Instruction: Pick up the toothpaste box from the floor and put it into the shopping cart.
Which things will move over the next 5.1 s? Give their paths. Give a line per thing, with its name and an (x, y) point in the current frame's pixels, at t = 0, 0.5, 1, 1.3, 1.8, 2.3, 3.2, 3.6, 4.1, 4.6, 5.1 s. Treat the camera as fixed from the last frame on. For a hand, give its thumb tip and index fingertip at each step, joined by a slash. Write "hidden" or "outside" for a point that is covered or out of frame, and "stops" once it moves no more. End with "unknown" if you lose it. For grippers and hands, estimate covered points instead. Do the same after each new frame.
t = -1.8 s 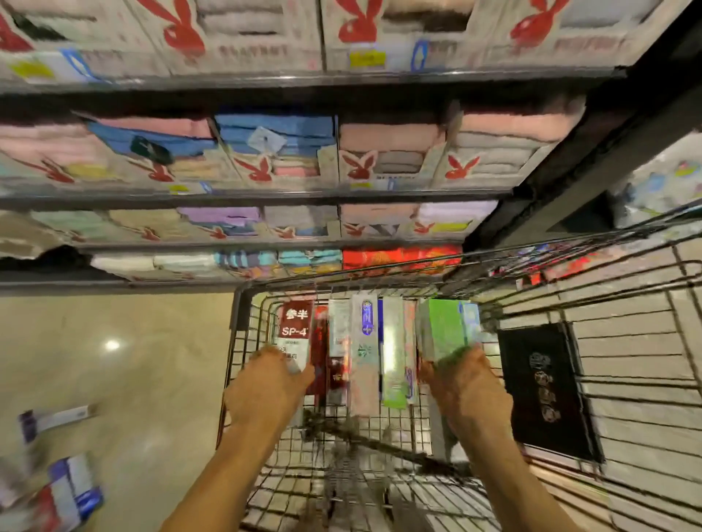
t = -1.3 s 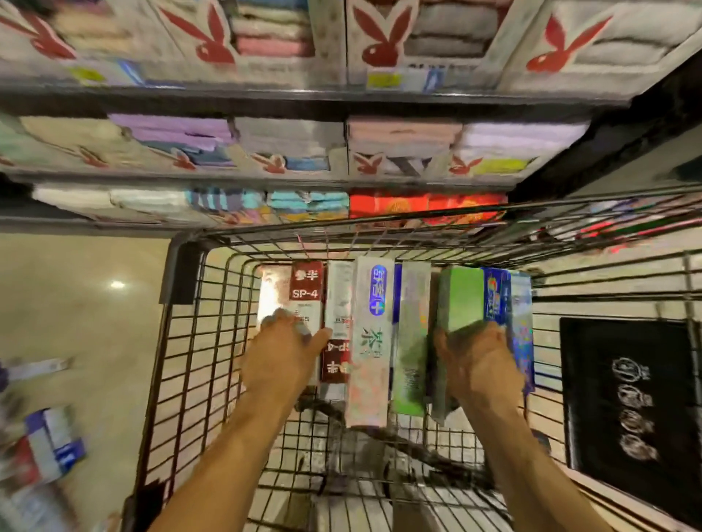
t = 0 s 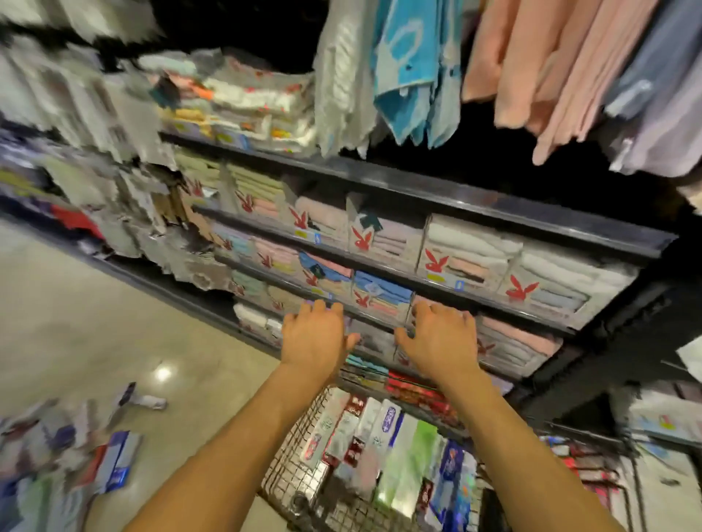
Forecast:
left hand: (357, 332)/(334, 313) outside outside outside outside outside outside outside outside outside outside
right hand: (398, 328)/(418, 312) (8, 383)/(59, 331) outside outside outside outside outside outside outside outside outside

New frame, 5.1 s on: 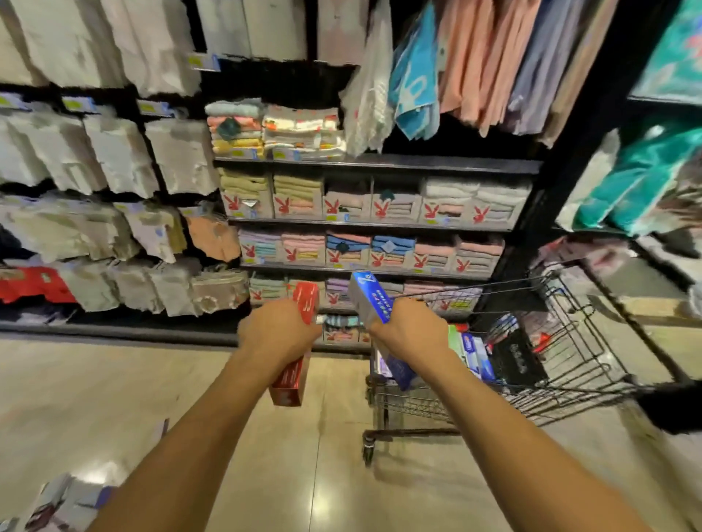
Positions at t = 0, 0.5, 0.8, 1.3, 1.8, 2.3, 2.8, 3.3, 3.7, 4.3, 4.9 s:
shiny red-orange toothpaste box: (296, 342) (391, 298) (395, 282) (387, 324) (383, 345) (388, 339) stops
blue 7% toothpaste box: (383, 327) (471, 299) (473, 285) (447, 322) (440, 337) (435, 339) stops
left hand: (318, 325)/(295, 329) (415, 280)/(394, 285) (417, 260)/(394, 262) (400, 309)/(388, 311) (396, 332)/(384, 330) (398, 324)/(388, 322) (419, 238)/(404, 236) (312, 234)/(289, 233) (138, 419)/(67, 444) outside outside
right hand: (370, 317)/(391, 325) (464, 289)/(481, 295) (465, 273)/(480, 280) (441, 311)/(452, 318) (433, 328)/(442, 334) (432, 325)/(442, 329) (439, 231)/(447, 228) (342, 215)/(341, 206) (187, 348)/(174, 322) outside outside

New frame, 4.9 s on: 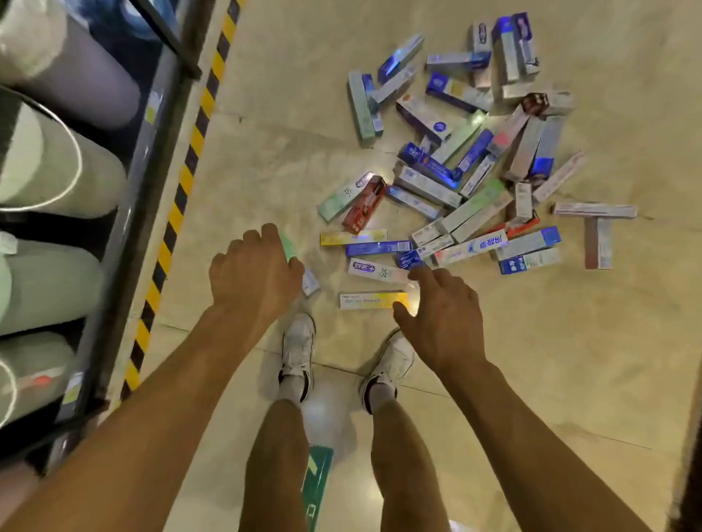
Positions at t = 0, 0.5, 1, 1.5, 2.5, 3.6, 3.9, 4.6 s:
green and silver toothpaste box: (297, 264) (297, 264) (293, 260) (287, 252) hidden hidden hidden hidden
white and yellow toothpaste box: (374, 301) (374, 301) (372, 300) (370, 276) hidden hidden hidden hidden
left hand: (292, 259)/(268, 240) (305, 282)/(289, 283) (311, 265)/(278, 258) (296, 266)/(271, 254) unknown
right hand: (397, 307)/(412, 281) (364, 319)/(371, 296) (379, 308)/(376, 293) (366, 294)/(378, 280) unknown

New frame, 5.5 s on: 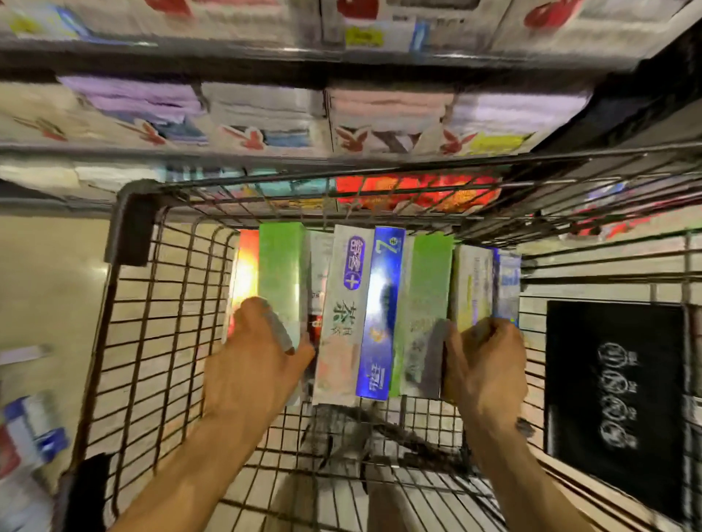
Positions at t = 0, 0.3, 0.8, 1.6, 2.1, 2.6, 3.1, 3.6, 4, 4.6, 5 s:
green and silver toothpaste box: (283, 309) (274, 304) (277, 288) stops
left hand: (312, 336)/(263, 315) (294, 329)/(253, 312) (305, 323)/(258, 286) unknown
right hand: (449, 318)/(475, 342) (448, 315)/(469, 329) (477, 317)/(523, 298) unknown

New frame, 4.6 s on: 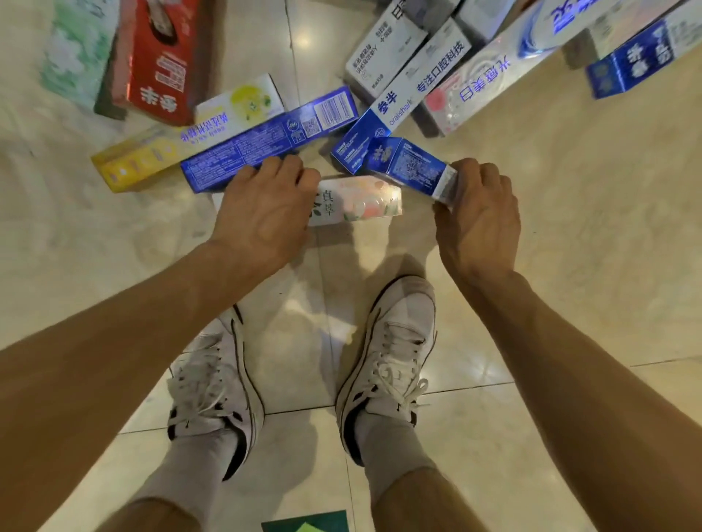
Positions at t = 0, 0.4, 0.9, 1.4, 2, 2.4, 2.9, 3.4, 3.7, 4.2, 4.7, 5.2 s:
white and pink tea toothpaste box: (310, 204) (319, 204) hidden hidden hidden hidden hidden hidden hidden outside outside hidden
blue and silver-white toothpaste box: (439, 181) (659, 128) hidden hidden hidden hidden hidden hidden hidden outside outside hidden
left hand: (299, 226)/(302, 183) (290, 290)/(258, 180) unknown
right hand: (444, 201)/(455, 179) (624, 207)/(688, 163) unknown

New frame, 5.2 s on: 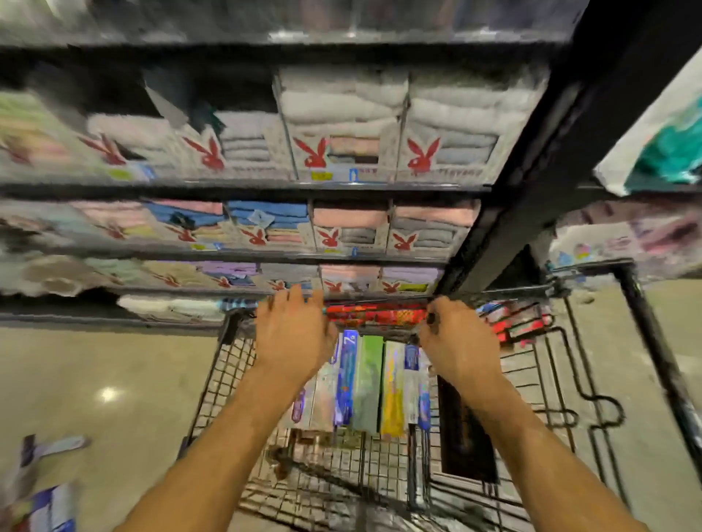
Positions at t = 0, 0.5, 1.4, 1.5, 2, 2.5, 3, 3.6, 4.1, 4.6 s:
blue and white SP-4 toothpaste box: (57, 518) (57, 518) (57, 518) (57, 518) (57, 518) (57, 518) (57, 518) (58, 513) (28, 510) outside
left hand: (334, 324)/(315, 302) (55, 342)/(11, 298) unknown
right hand: (422, 321)/(434, 318) (187, 253)/(207, 201) unknown

